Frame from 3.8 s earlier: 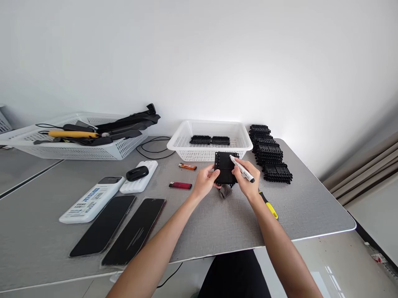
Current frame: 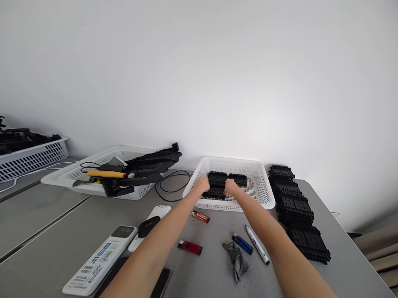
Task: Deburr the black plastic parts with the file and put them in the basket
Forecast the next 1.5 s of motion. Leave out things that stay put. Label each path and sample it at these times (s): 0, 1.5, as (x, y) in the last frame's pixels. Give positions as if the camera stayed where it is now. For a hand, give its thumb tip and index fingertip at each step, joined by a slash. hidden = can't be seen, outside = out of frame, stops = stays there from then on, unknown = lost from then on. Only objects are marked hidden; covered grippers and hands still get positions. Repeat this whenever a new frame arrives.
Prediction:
black plastic part: (215, 191) (218, 213)
black plastic part: (307, 240) (310, 248)
left hand: (215, 181)/(213, 177) (240, 265)/(241, 244)
right hand: (219, 184)/(222, 183) (313, 266)/(299, 252)

